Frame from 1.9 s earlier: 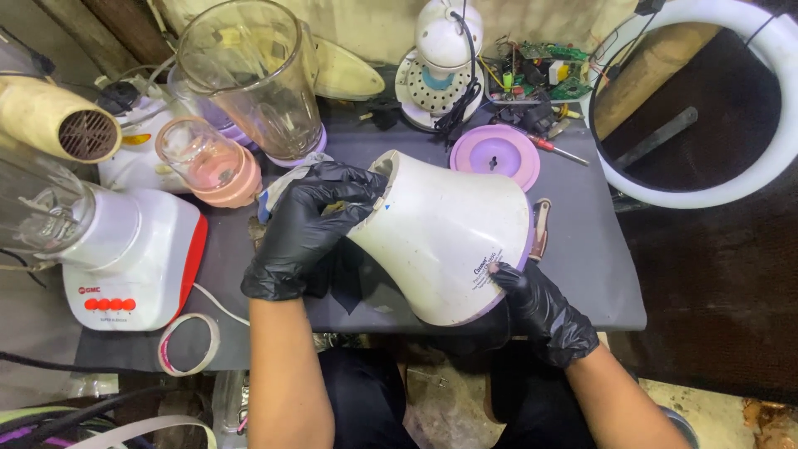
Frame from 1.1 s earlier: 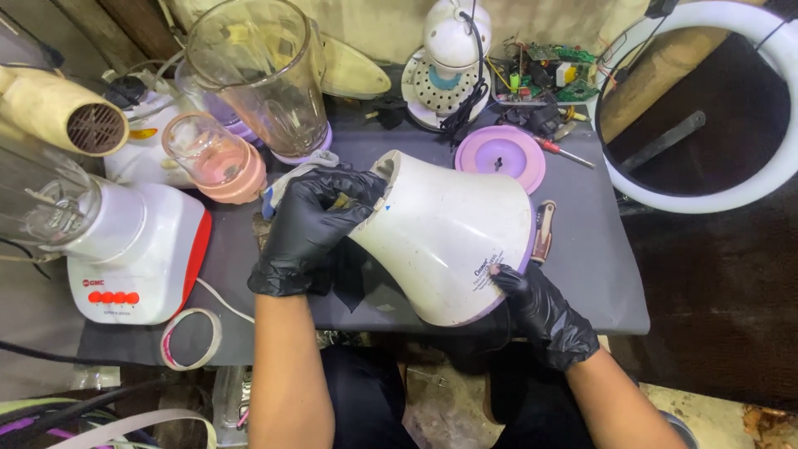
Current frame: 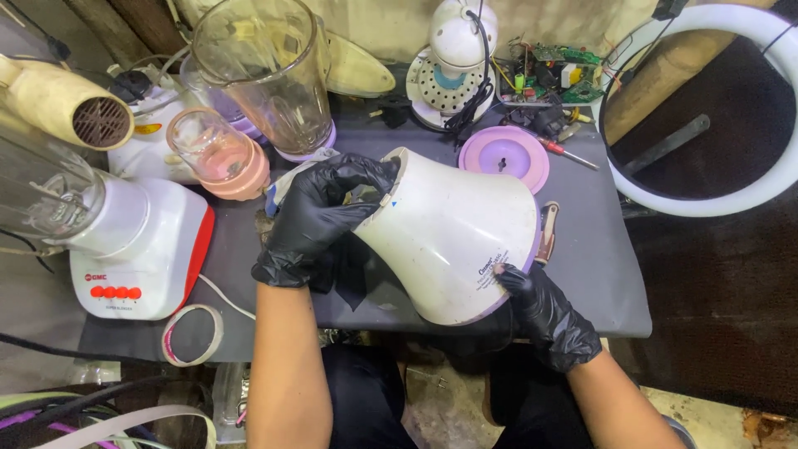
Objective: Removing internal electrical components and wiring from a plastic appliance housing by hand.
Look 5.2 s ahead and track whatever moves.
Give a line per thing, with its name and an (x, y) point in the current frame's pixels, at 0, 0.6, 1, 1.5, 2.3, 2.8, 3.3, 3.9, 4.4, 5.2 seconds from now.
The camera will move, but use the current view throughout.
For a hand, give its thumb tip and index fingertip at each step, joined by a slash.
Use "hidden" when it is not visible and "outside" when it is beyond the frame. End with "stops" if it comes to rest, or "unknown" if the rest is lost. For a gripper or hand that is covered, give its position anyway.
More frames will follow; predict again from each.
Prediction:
small toothed plastic coupler: hidden (360, 202) (371, 197) (366, 198) (375, 191) (366, 205) hidden hidden hidden hidden
left hand: (387, 203)/(386, 177) (382, 214)/(384, 180) (388, 209)/(382, 169) (385, 206)/(377, 173) (396, 197)/(391, 171) (382, 215)/(379, 185) (371, 207)/(373, 191) (381, 202)/(382, 188) (377, 205)/(380, 190) (373, 214)/(373, 197)
right hand: (483, 257)/(492, 250) (499, 249)/(486, 250) (489, 252)/(484, 243) (486, 241)/(477, 249) (474, 255)/(477, 242) (472, 247)/(471, 241) (474, 239)/(482, 239) (482, 240)/(481, 233) (478, 239)/(480, 234) (474, 240)/(481, 235)

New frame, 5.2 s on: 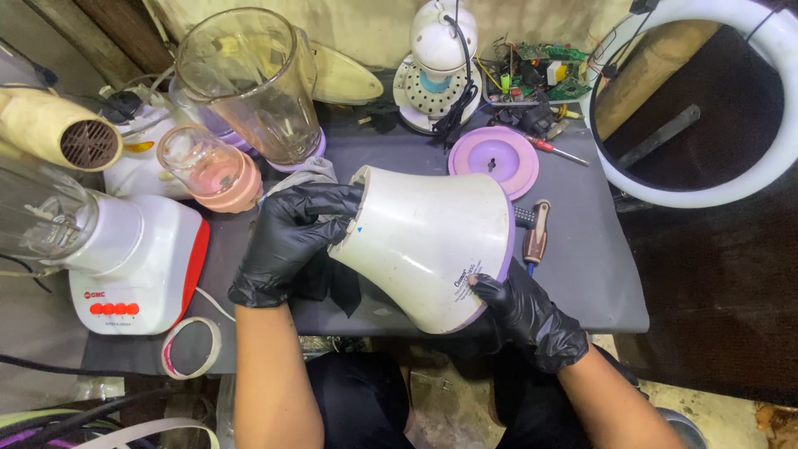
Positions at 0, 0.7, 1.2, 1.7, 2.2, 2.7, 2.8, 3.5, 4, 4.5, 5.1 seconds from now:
small toothed plastic coupler: hidden hidden (340, 199) (351, 208) (350, 206) (347, 211) (345, 210) (354, 198) (357, 199) (350, 207) hidden
left hand: (360, 220)/(359, 203) (362, 210)/(363, 198) (341, 176)/(337, 161) (369, 200)/(374, 185) (373, 221)/(364, 181) (365, 230)/(362, 193) (363, 226)/(362, 193) (364, 206)/(365, 181) (369, 208)/(372, 183) (365, 214)/(362, 183) (362, 202)/(365, 211)
right hand: (461, 243)/(471, 237) (459, 241)/(474, 237) (457, 240)/(475, 237) (452, 254)/(474, 236) (455, 256)/(464, 237) (436, 257)/(460, 228) (438, 254)/(464, 226) (462, 230)/(462, 235) (460, 235)/(462, 236) (455, 237)/(460, 236) (454, 240)/(459, 234)

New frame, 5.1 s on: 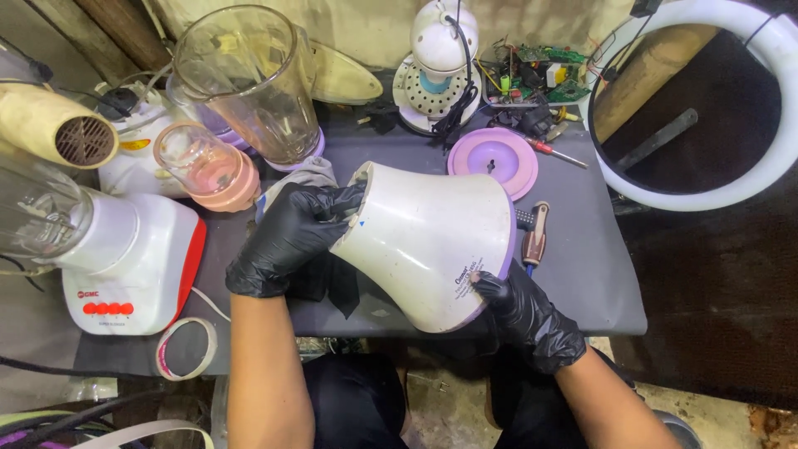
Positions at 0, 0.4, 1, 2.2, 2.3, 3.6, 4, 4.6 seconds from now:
left hand: (363, 201)/(366, 211) (362, 211)/(374, 192) (373, 233)/(373, 201) (364, 219)/(370, 194) (362, 217)/(367, 195) (360, 228)/(365, 198) (363, 213)/(357, 188) (367, 223)/(356, 193)

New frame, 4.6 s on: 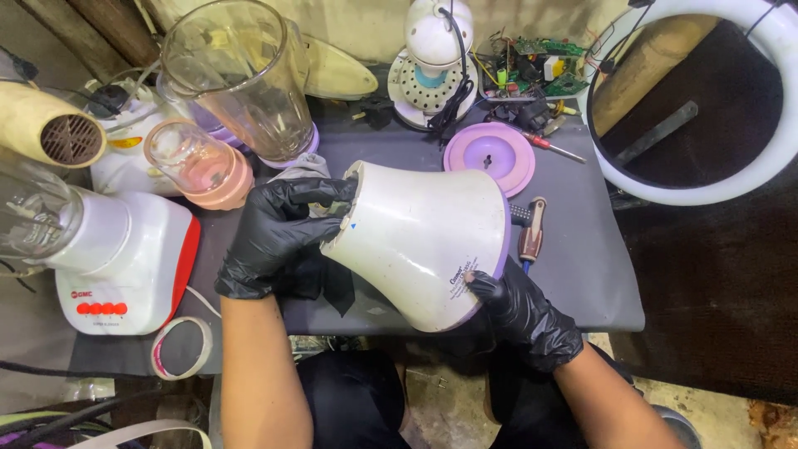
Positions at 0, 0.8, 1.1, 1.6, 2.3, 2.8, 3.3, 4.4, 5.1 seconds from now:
left hand: (359, 221)/(348, 190) (347, 216)/(344, 189) (350, 214)/(345, 190) (352, 212)/(350, 183) (359, 209)/(354, 185) (350, 214)/(348, 189) (356, 209)/(363, 184) (368, 206)/(368, 178) (367, 205)/(368, 176)
right hand: (458, 239)/(445, 245) (465, 269)/(457, 228) (443, 254)/(458, 238) (470, 265)/(464, 229) (459, 250)/(453, 248) (446, 259)/(457, 229) (444, 251)/(465, 231) (455, 244)/(463, 235) (445, 251)/(465, 232)

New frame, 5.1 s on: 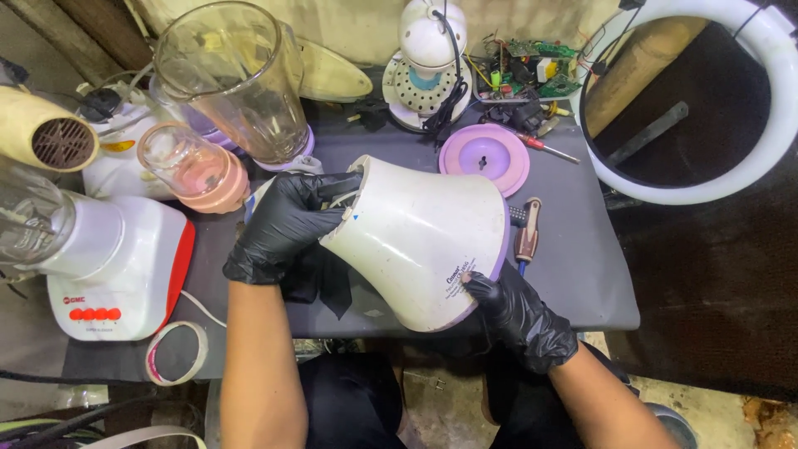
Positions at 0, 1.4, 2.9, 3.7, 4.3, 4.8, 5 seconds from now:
small toothed plastic coupler: (343, 200) (336, 202) (312, 220) hidden hidden hidden hidden
left hand: (360, 209)/(361, 180) (342, 206)/(348, 175) (340, 234)/(338, 208) (342, 220)/(348, 194) (342, 214)/(349, 195) stops
right hand: (438, 253)/(458, 234) (439, 253)/(448, 241) (411, 261)/(433, 237) (442, 247)/(444, 237) (426, 259)/(449, 229) stops

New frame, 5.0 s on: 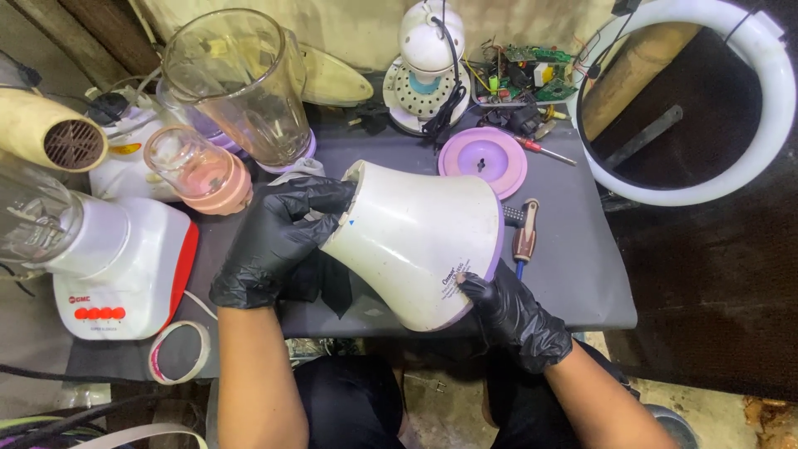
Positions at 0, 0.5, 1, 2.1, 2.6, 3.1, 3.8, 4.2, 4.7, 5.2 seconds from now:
left hand: (351, 212)/(352, 195) (356, 210)/(357, 194) (361, 209)/(360, 180) (367, 217)/(360, 182) (360, 209)/(366, 193) (366, 214)/(364, 193) (357, 224)/(360, 205) (361, 221)/(356, 194) (349, 229)/(348, 213) (347, 217)/(357, 201)
right hand: (425, 254)/(447, 231) (444, 261)/(455, 236) (434, 237)/(448, 232) (432, 253)/(450, 234) (438, 251)/(452, 230) (438, 249)/(456, 229) (438, 258)/(458, 236) (439, 255)/(455, 237) (434, 264)/(451, 242) (449, 261)/(459, 248)

